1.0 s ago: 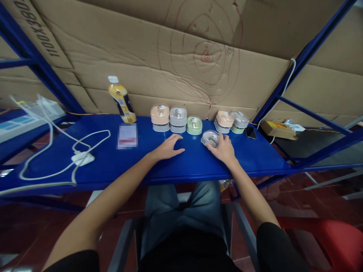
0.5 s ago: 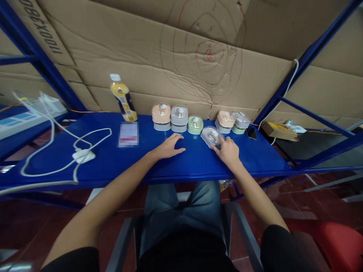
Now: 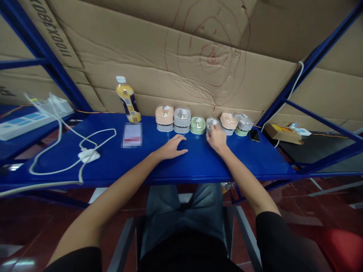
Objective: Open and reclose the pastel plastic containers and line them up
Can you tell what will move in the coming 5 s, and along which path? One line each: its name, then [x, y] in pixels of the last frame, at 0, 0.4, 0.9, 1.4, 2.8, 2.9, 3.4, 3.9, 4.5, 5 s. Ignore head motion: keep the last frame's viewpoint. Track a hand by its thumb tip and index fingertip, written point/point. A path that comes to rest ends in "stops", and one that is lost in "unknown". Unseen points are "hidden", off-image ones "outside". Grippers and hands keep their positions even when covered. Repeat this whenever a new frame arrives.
green plastic container: [197, 125] [196, 129] [192, 143] [190, 146] [191, 145] [191, 146] [195, 145] stops
left hand: [187, 150]/[187, 141] [187, 150]/[187, 141] [188, 155]/[184, 131] [189, 155]/[189, 136] [189, 158]/[187, 132] [189, 159]/[188, 133] [188, 150]/[187, 135] [190, 150]/[189, 139] stops
right hand: [208, 131]/[208, 127] [193, 137]/[196, 130] [191, 150]/[190, 133] [197, 143]/[197, 129] [190, 154]/[187, 136] [189, 155]/[186, 137] [197, 157]/[198, 136] [196, 153]/[199, 136] [199, 154]/[199, 136] [200, 153]/[203, 135]

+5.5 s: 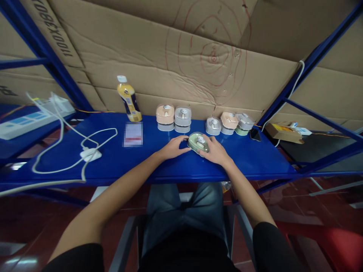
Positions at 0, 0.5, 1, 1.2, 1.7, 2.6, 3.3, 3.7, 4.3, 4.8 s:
green plastic container: [199, 143] [200, 140] [196, 123] [199, 124] stops
gray plastic container: [183, 116] [183, 116] [183, 116] [182, 116] [187, 114] [191, 143] [184, 137] [186, 139] [194, 144] [192, 146]
left hand: [191, 149]/[191, 140] [191, 149]/[191, 138] [190, 147]/[189, 139] [186, 143]/[186, 139] [179, 130]/[177, 131] [189, 156]/[188, 132] [179, 140]/[179, 137] [182, 143]/[183, 132] [190, 156]/[190, 133] [189, 158]/[191, 135]
right hand: [199, 152]/[203, 135] [200, 152]/[206, 141] [191, 129]/[193, 117] [185, 131]/[182, 112] [192, 125]/[192, 110] [192, 152]/[190, 134] [210, 139]/[211, 130] [208, 138]/[211, 128] [193, 152]/[192, 134] [193, 158]/[191, 135]

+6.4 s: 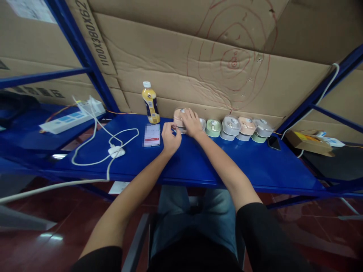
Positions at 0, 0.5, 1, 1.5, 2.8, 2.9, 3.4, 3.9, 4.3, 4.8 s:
gray plastic container: [201, 125] [197, 129] [200, 143] [206, 147] stops
left hand: [176, 129]/[177, 127] [177, 129]/[178, 127] [198, 148]/[196, 130] [201, 156]/[203, 138] [203, 157]/[201, 135] stops
right hand: [185, 131]/[180, 113] [188, 141]/[193, 126] [199, 153]/[198, 136] [211, 144]/[212, 132] [204, 158]/[202, 137] stops

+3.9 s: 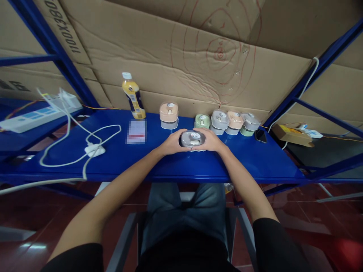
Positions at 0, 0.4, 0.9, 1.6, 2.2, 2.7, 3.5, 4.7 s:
gray plastic container: [192, 139] [192, 139] [192, 140] [194, 142] [190, 137] [187, 129] [186, 121] [186, 121]
peach plastic container: [168, 112] [168, 112] [168, 112] [168, 112] [168, 112] [168, 112] [170, 111] [194, 142]
left hand: [191, 149]/[188, 131] [190, 152]/[189, 130] [190, 152]/[190, 130] [190, 153]/[190, 130] [188, 148]/[187, 131] [186, 137]/[183, 128] [178, 117]/[164, 106] [190, 151]/[195, 137]
right hand: [192, 150]/[192, 129] [192, 151]/[192, 129] [191, 152]/[191, 130] [193, 150]/[192, 131] [192, 144]/[196, 127] [199, 136]/[199, 134] [200, 137]/[200, 137] [201, 135]/[204, 124]

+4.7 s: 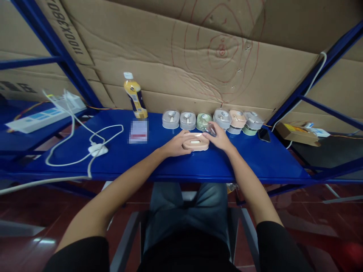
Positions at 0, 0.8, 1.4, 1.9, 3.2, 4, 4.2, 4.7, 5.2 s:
peach plastic container: [196, 142] [195, 140] [197, 141] [197, 141] [192, 117] [206, 115] stops
gray plastic container: [171, 119] [171, 119] [171, 119] [171, 119] [171, 119] [179, 118] [175, 118] [180, 116] [196, 142]
left hand: [192, 151]/[197, 136] [193, 148]/[192, 129] [196, 153]/[194, 128] [197, 153]/[194, 129] [197, 126]/[184, 113] [181, 114]/[170, 107] [178, 121]/[164, 113] [179, 127]/[171, 109] [193, 155]/[196, 131]
right hand: [202, 134]/[206, 123] [202, 142]/[203, 124] [195, 151]/[193, 133] [194, 154]/[191, 134] [229, 118]/[221, 118] [228, 118]/[219, 120] [227, 119]/[218, 118] [213, 124]/[212, 121] [193, 157]/[193, 131]

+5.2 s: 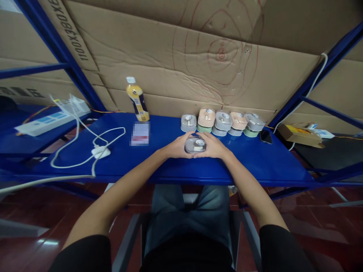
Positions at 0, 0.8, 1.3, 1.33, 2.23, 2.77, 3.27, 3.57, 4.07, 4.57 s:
gray plastic container: [220, 132] [220, 132] [220, 132] [220, 132] [220, 132] [220, 132] [220, 132] [213, 132] [203, 131] [202, 131]
green plastic container: [204, 129] [204, 129] [204, 129] [204, 129] [204, 129] [204, 129] [206, 128] [198, 129] [187, 129] [186, 129]
gray plastic container: [223, 121] [223, 121] [223, 121] [223, 121] [223, 121] [223, 121] [223, 120] [215, 120] [204, 119] [204, 119]
gray plastic container: [188, 122] [188, 122] [188, 122] [188, 122] [188, 122] [188, 122] [191, 128] [183, 128] [171, 127] [175, 128]
peach plastic container: [206, 117] [206, 117] [206, 117] [206, 117] [206, 117] [206, 117] [206, 117] [198, 118] [188, 116] [188, 116]
gray plastic container: [195, 145] [191, 138] [197, 143] [197, 143] [193, 135] [190, 115] [190, 116] [182, 116] [170, 114] [171, 113]
peach plastic container: [238, 121] [238, 121] [238, 121] [238, 121] [238, 121] [238, 121] [238, 120] [230, 120] [221, 118] [220, 118]
gray plastic container: [235, 132] [235, 132] [235, 132] [235, 132] [235, 132] [235, 132] [235, 131] [228, 132] [218, 130] [218, 130]
gray plastic container: [255, 122] [255, 122] [255, 122] [255, 122] [255, 122] [253, 121] [252, 121] [245, 121] [235, 118] [254, 105]
green plastic container: [251, 133] [251, 133] [251, 133] [251, 133] [251, 133] [251, 133] [249, 132] [242, 132] [231, 131] [233, 128]
left hand: [194, 157]/[197, 133] [185, 139]/[185, 135] [195, 155]/[194, 132] [195, 155]/[193, 132] [191, 144]/[186, 125] [197, 117]/[182, 109] [186, 112]/[185, 114] [177, 113]/[176, 114] [167, 112]/[165, 112] [182, 114]/[173, 104]
right hand: [194, 159]/[193, 134] [212, 128]/[214, 124] [197, 154]/[196, 133] [197, 154]/[195, 134] [203, 138]/[204, 124] [260, 121]/[263, 119] [263, 116]/[256, 120] [252, 119]/[249, 120] [228, 125]/[242, 116] [245, 114]/[261, 106]

